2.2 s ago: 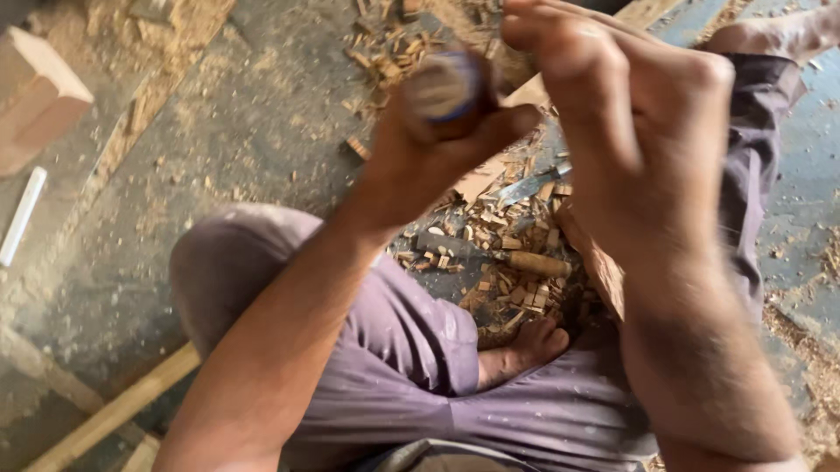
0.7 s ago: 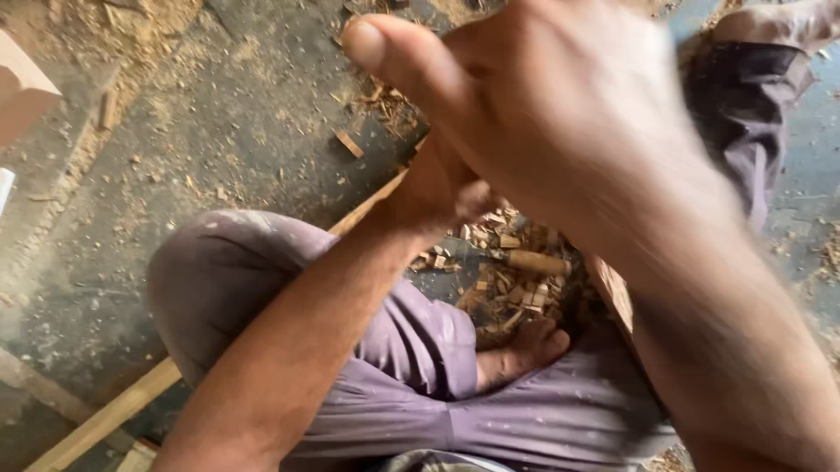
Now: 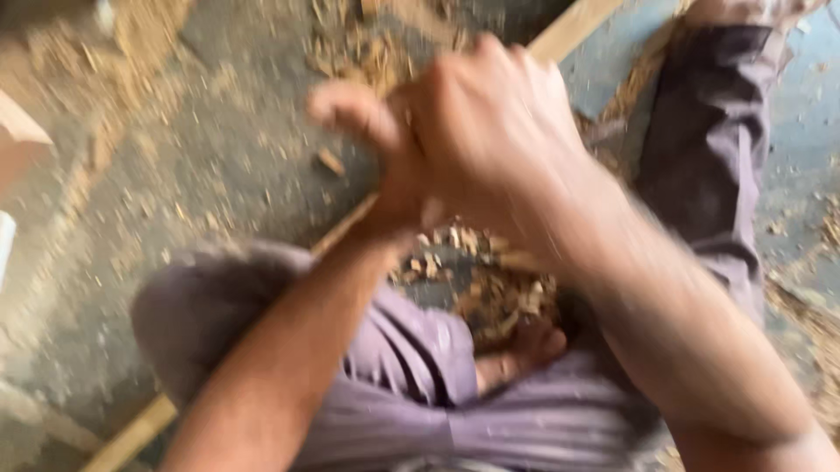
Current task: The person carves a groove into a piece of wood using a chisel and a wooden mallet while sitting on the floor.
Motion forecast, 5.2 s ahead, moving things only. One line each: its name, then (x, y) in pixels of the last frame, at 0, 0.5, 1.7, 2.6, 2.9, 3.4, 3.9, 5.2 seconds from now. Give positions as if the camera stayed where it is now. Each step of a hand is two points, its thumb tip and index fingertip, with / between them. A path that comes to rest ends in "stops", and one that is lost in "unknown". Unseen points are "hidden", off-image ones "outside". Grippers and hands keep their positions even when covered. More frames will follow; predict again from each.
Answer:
left hand: (452, 114)/(480, 103) (407, 116)/(475, 99) (461, 125)/(474, 91) (462, 199)/(467, 157) (299, 217)/(377, 192) (285, 174)/(396, 188) (314, 188)/(420, 186) (461, 170)/(407, 138)
right hand: (341, 120)/(445, 161) (307, 120)/(431, 158) (325, 102)/(404, 135) (355, 191)/(429, 186) (243, 303)/(398, 276) (259, 241)/(410, 239) (301, 214)/(424, 218) (685, 148)/(567, 66)

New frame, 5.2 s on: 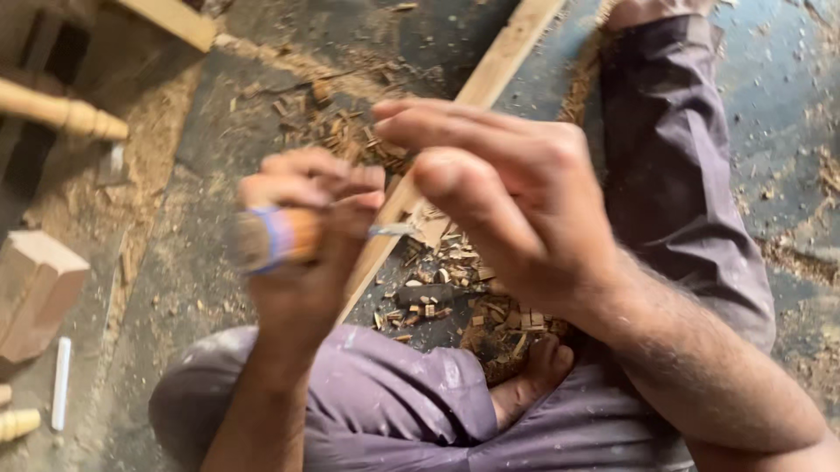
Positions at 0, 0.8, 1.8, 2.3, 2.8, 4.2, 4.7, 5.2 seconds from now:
wood-handled chisel with blue rings: (299, 235) hidden (388, 201) (455, 141) hidden hidden hidden (408, 185)
left hand: (364, 207)/(317, 192) (277, 225)/(333, 233) (436, 228)/(401, 191) (500, 153)/(475, 135) (493, 144)/(488, 120) (336, 173)/(367, 150) (352, 175)/(405, 154) (392, 175)/(405, 157)
right hand: (431, 159)/(393, 115) (146, 409)/(296, 364) (378, 149)/(375, 137) (360, 156)/(376, 140) (371, 95)/(399, 84) (233, 178)/(315, 174) (270, 219)/(348, 198) (422, 255)/(429, 176)

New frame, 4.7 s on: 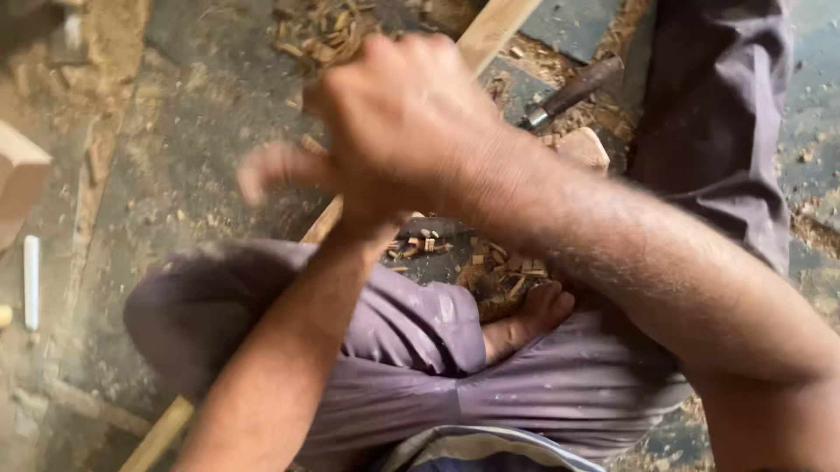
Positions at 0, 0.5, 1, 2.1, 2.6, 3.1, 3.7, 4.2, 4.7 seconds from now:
wood-handled chisel with blue rings: hidden (412, 140) (580, 181) (334, 123) (360, 90) (435, 140) (400, 125) (373, 113) hidden
left hand: (346, 122)/(408, 99) (394, 128)/(410, 105) (500, 211)/(472, 152) (412, 116)/(395, 116) (440, 99)/(412, 106) (479, 151)/(448, 109) (473, 166)/(467, 159) (429, 133)/(419, 116) (436, 146)/(433, 132)
right hand: (247, 177)/(341, 152) (424, 220)/(437, 129) (556, 214)/(552, 214) (540, 208)/(532, 179) (628, 154)/(582, 113) (520, 174)/(476, 160) (260, 78)/(333, 80) (372, 31)/(378, 61) (220, 163)/(376, 204)

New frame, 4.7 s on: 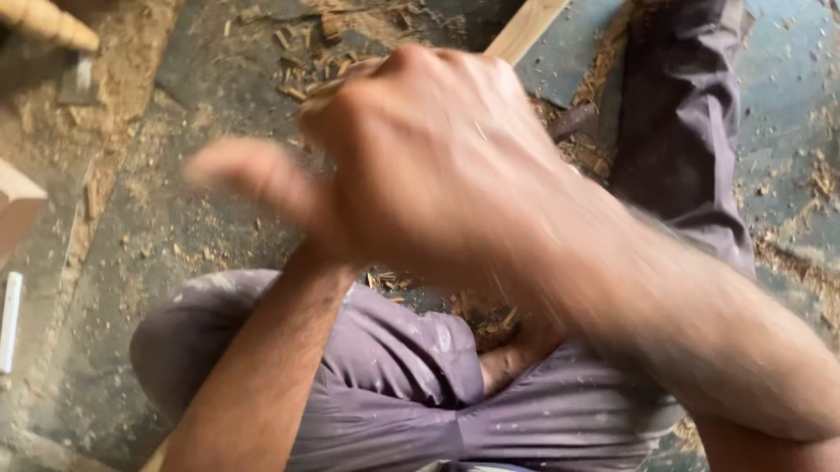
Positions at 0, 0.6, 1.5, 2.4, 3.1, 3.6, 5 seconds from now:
left hand: (441, 155)/(439, 142) (427, 162)/(436, 150) (406, 163)/(434, 146) (365, 165)/(419, 153) (345, 161)/(418, 150) (307, 165)/(401, 156) (380, 171)/(432, 136)
right hand: (240, 161)/(391, 208) (279, 107)/(400, 170) (281, 134)/(405, 177) (287, 138)/(394, 159) (232, 126)/(361, 146) (272, 168)/(365, 178) (245, 111)/(358, 126)

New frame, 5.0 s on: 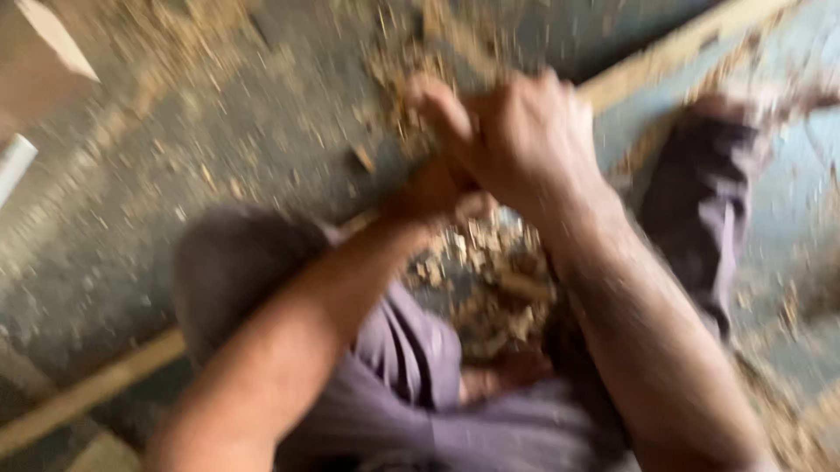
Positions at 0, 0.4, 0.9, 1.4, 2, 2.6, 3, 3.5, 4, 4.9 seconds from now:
wood-handled chisel with blue rings: hidden hidden (493, 145) (476, 144) (453, 142) (417, 119) (457, 163) hidden hidden hidden
left hand: (480, 165)/(519, 151) (496, 175)/(518, 153) (518, 152)/(522, 133) (523, 122)/(520, 126) (502, 146)/(495, 152) (481, 148)/(456, 133) (534, 184)/(504, 136) (477, 189)/(485, 155) (442, 158)/(483, 146) (495, 96)/(525, 87)
right hand: (404, 72)/(464, 120) (423, 111)/(472, 149) (438, 69)/(454, 72) (397, 66)/(432, 69) (466, 88)/(465, 142) (589, 132)/(523, 135) (775, 194)/(632, 130) (389, 198)/(476, 214) (455, 190)/(484, 198) (546, 198)/(502, 142)

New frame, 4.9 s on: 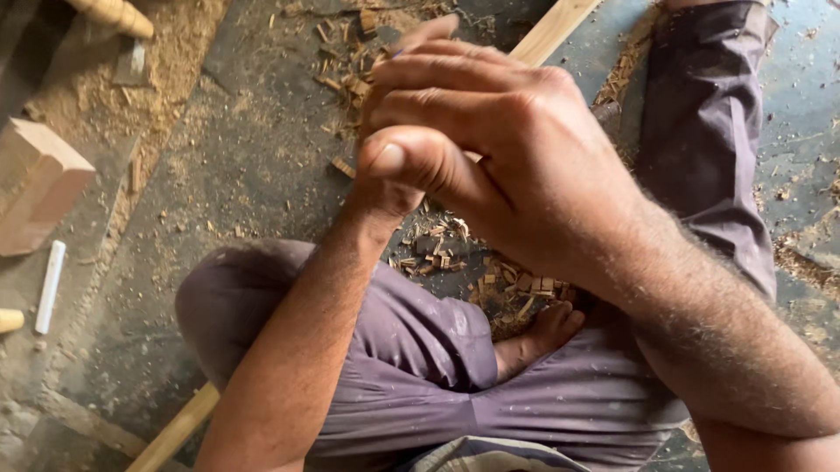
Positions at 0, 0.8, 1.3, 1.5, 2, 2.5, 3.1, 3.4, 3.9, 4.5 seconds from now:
wood-handled chisel with blue rings: hidden (414, 107) (624, 206) (626, 203) (598, 219) (586, 222) (437, 208) (408, 85) (409, 95) (419, 105)
long notched wooden plank: (535, 47) (535, 47) (535, 47) (535, 47) (497, 155) (474, 139) (483, 137) stops
rough wooden mallet: (606, 234) (606, 234) (606, 234) (606, 234) (606, 234) (606, 234) (606, 234) (627, 277) (609, 292) (611, 300)
left hand: (413, 82)/(453, 63) (470, 122)/(467, 110) (525, 234)/(506, 180) (517, 250)/(478, 236) (405, 206)/(384, 176) (402, 188)/(367, 165) (473, 206)/(475, 188) (465, 105)/(443, 91) (455, 84)/(430, 91) (472, 91)/(441, 104)
right hand: (375, 172)/(373, 128) (429, 169)/(467, 66) (583, 262)/(569, 265) (582, 266)/(567, 269) (568, 275)/(558, 291) (569, 277)/(560, 297) (475, 280)/(486, 243) (566, 305)/(609, 252) (598, 344)/(637, 281) (602, 349)/(641, 287)

